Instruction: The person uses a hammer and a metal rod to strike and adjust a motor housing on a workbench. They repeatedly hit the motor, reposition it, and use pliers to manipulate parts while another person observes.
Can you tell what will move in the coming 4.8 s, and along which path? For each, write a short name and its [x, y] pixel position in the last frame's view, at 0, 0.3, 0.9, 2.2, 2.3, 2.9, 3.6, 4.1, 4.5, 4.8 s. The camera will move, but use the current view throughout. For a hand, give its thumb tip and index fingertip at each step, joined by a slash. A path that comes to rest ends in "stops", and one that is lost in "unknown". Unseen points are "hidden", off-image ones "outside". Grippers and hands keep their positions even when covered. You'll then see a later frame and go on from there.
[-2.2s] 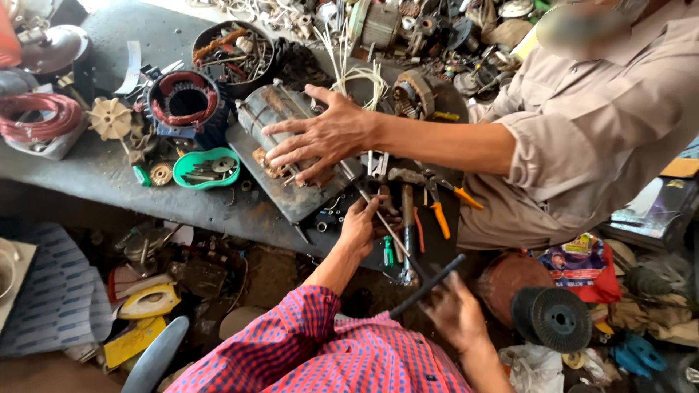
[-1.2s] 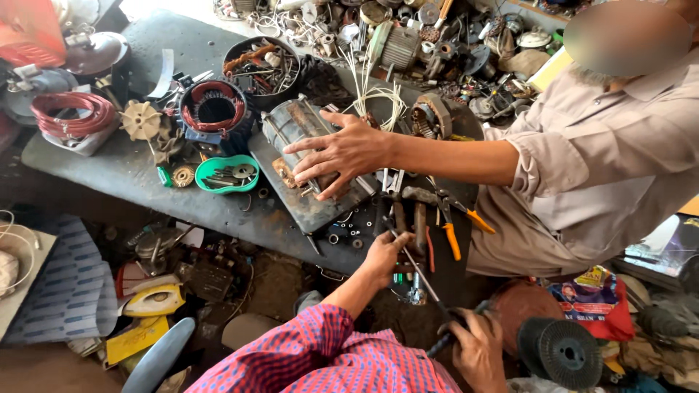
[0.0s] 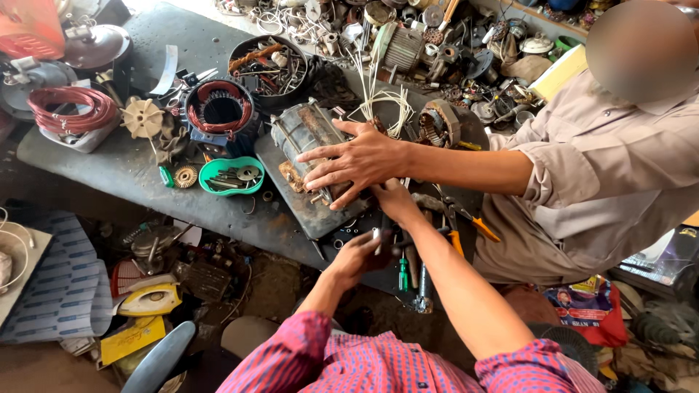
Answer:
T-handle socket wrench with black grip: [405, 245] [392, 248] [392, 248] [392, 248] [392, 248] hidden hidden hidden hidden [383, 211]
small steel bolt: [376, 236] [329, 271] [315, 288] [290, 289] [287, 283] hidden hidden hidden hidden hidden
left hand: [376, 234]/[388, 232] [327, 265]/[340, 259] [314, 282]/[327, 275] [291, 284]/[300, 279] [288, 279]/[296, 275] [269, 249]/[270, 254] [222, 220]/[224, 230] [223, 226]/[225, 241] [227, 228]/[227, 242] [224, 234]/[223, 244]
right hand: [335, 117]/[301, 161] [354, 163]/[360, 156] [341, 203]/[310, 181] [346, 139]/[314, 160] [348, 139]/[318, 153] [342, 210]/[305, 183] [333, 206]/[309, 183] [346, 187]/[345, 155] [373, 179]/[378, 164] [387, 209]/[391, 208]

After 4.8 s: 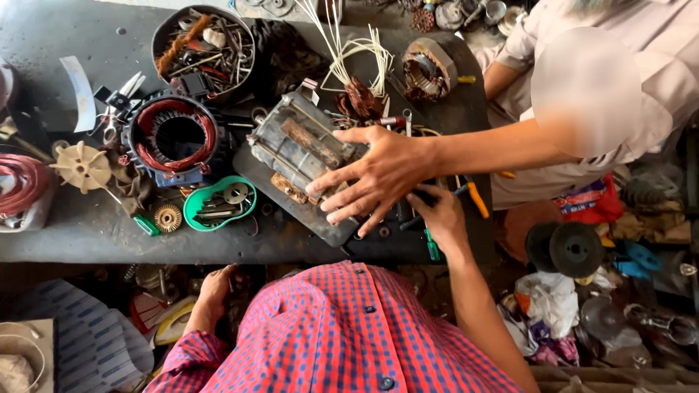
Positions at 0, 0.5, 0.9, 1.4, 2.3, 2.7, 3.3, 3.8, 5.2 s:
T-handle socket wrench with black grip: [415, 212] [448, 199] stops
small steel bolt: hidden hidden hidden hidden [374, 235] [387, 228] [395, 238] hidden hidden
small metal washer: hidden hidden hidden hidden [372, 222] [382, 232] [385, 241] [385, 236] [375, 235]
left hand: [236, 264]/[240, 274] [278, 276]/[279, 292] [321, 302]/[326, 309] [364, 292]/[369, 291] [390, 246]/[374, 225] [388, 248]/[386, 234] [389, 251]/[384, 236] [387, 252]/[383, 234] [382, 246]/[379, 229]
right hand: [410, 199]/[413, 194] [398, 219]/[398, 210] [387, 219]/[386, 212] [387, 215]/[383, 208] [381, 220]/[377, 224] [394, 230]/[392, 227] [399, 243]/[395, 237] [390, 209]/[386, 198] [380, 206]/[380, 196]

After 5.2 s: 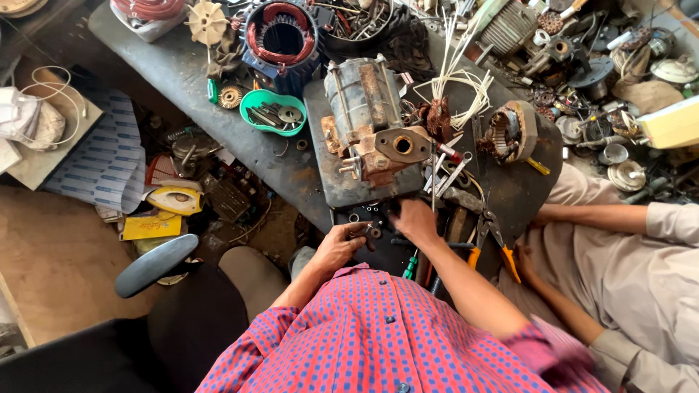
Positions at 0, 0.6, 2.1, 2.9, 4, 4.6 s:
small steel bolt: hidden [380, 232] [430, 186] [413, 174] [413, 172] hidden
left hand: [366, 237]/[375, 223] [368, 242]/[375, 236] [358, 221]/[368, 216] [347, 218]/[357, 213] [339, 214]/[349, 211] [361, 216]/[366, 212]
right hand: [392, 212]/[399, 206] [377, 231]/[378, 224] [430, 189]/[430, 181] [419, 180]/[420, 170] [416, 173]/[412, 176] [420, 166]/[412, 173]

